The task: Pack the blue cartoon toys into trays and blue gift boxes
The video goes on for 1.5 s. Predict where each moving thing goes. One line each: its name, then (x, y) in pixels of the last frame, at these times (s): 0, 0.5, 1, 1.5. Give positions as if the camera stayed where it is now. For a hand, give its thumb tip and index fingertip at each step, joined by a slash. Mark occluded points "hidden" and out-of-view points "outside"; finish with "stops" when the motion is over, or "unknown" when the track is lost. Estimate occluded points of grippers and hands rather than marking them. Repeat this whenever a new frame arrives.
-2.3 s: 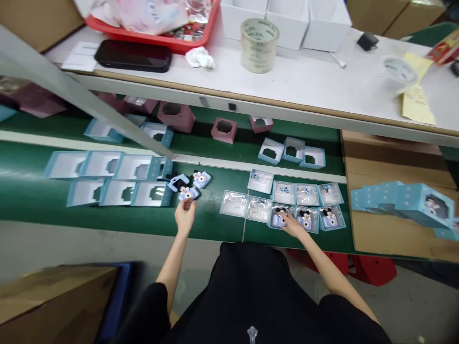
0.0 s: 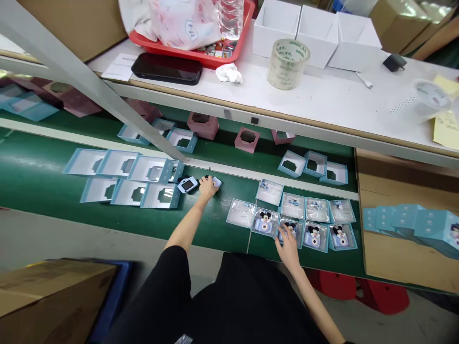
blue cartoon toy camera: (214, 183) (245, 214) (245, 215) (242, 217)
left hand: (218, 188)/(212, 178) (240, 229)/(252, 214) (241, 226)/(251, 212) (215, 192)/(212, 181)

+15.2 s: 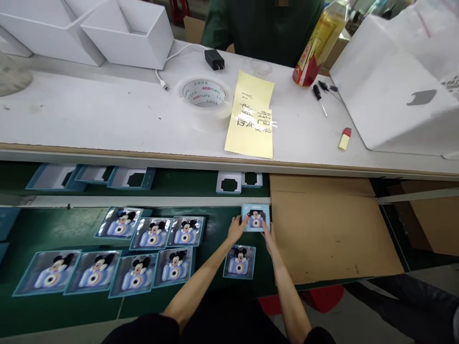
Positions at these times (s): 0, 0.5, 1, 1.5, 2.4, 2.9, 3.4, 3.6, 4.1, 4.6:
blue cartoon toy camera: (186, 231) (186, 231) (186, 231) (186, 231) (186, 231) (186, 231) (186, 231) (186, 231) (186, 231) (197, 230)
blue cartoon toy camera: (255, 218) (295, 224) (295, 228) (295, 228) (295, 228) (295, 228) (295, 228) hidden hidden hidden
blue box base with clear tray: (255, 220) (293, 225) (294, 228) (294, 228) (294, 228) (294, 228) (294, 228) hidden hidden hidden
blue box base with tray and toy: (240, 262) (240, 262) (240, 262) (240, 262) (239, 256) (242, 261) (247, 255) (287, 229) (298, 222) (298, 222)
blue gift box lid with window: (255, 218) (294, 224) (291, 231) stops
blue gift box lid with window: (252, 179) (267, 191) (246, 254) (243, 254) (239, 254) (242, 260) (247, 255) (288, 229) (301, 220) (301, 220)
blue gift box lid with window: (229, 183) (229, 183) (229, 183) (229, 183) (229, 183) (229, 183) (229, 183) (229, 183) (239, 216) (229, 234)
left hand: (247, 215)/(245, 215) (258, 194)/(258, 197) (225, 252)/(233, 256) (224, 276)/(230, 273) (229, 253)/(229, 251) (230, 261)/(228, 253) (233, 250)/(236, 245) (254, 208)/(253, 202) (221, 225)/(233, 230) (206, 232)/(199, 220)
right hand: (266, 221)/(266, 219) (298, 225)/(300, 218) (269, 262)/(265, 249) unknown

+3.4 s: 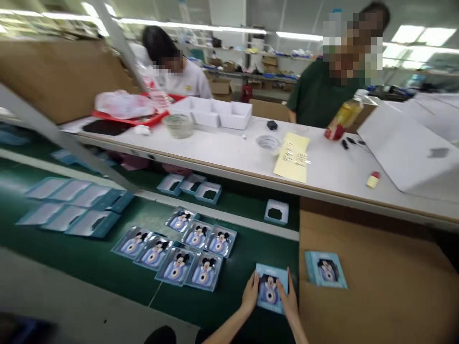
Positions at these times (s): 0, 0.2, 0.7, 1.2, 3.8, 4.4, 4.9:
blue cartoon toy camera: (222, 241) (222, 241) (222, 241) (232, 242) hidden hidden hidden
blue box base with tray and toy: (271, 289) (320, 270) (333, 265) (333, 265) hidden hidden hidden
blue box base with tray and toy: (205, 270) (205, 270) (205, 270) (205, 270) hidden (278, 288) hidden
blue gift box lid with window: (271, 288) (320, 268) (336, 262) (336, 262) hidden hidden hidden
blue gift box lid with window: (276, 212) (276, 212) (273, 240) (253, 255) (344, 265) (344, 265) hidden
blue gift box lid with window: (208, 192) (208, 192) (208, 192) (208, 192) hidden (280, 277) hidden
blue gift box lid with window: (191, 184) (191, 184) (191, 184) (191, 184) (191, 184) (191, 184) (214, 192)
left hand: (259, 272)/(262, 271) (285, 233)/(284, 228) (255, 238)/(264, 249) (239, 245)/(234, 233) (228, 296)/(233, 285) (258, 276)/(262, 275) (227, 199)/(223, 204)

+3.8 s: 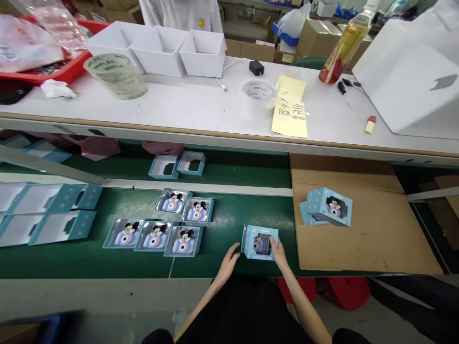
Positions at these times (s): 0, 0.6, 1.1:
blue gift box lid with window: (191, 162) (191, 162) (200, 165)
left hand: (238, 252)/(240, 243) (263, 232)/(264, 230) (216, 171)/(213, 177)

